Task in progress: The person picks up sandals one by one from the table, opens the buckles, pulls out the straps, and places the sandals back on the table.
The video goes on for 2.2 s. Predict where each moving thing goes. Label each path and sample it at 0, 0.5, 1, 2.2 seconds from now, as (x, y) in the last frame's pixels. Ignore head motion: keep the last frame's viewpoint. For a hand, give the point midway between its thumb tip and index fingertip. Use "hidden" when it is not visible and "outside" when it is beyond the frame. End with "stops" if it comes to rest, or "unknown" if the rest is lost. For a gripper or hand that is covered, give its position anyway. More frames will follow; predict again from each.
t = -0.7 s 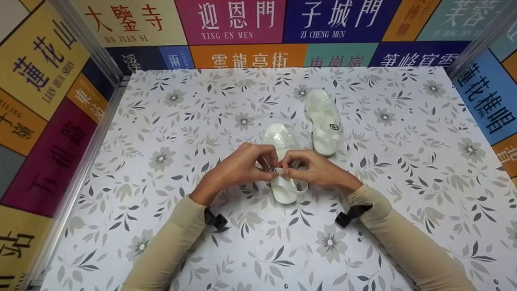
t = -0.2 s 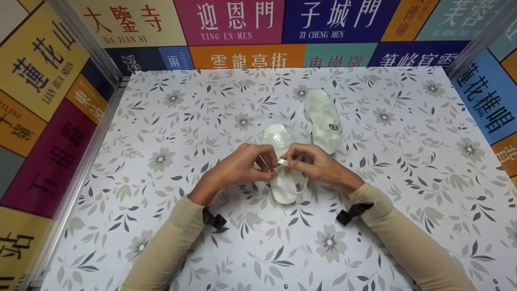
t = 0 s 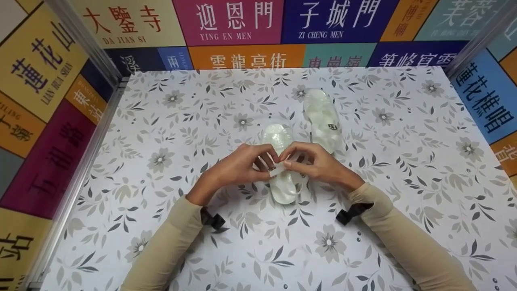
translucent white sandal with buckle: (280, 163) (280, 164) (280, 164) (278, 128)
left hand: (280, 166) (269, 157) (268, 157) (271, 126)
right hand: (288, 158) (294, 145) (296, 152) (289, 126)

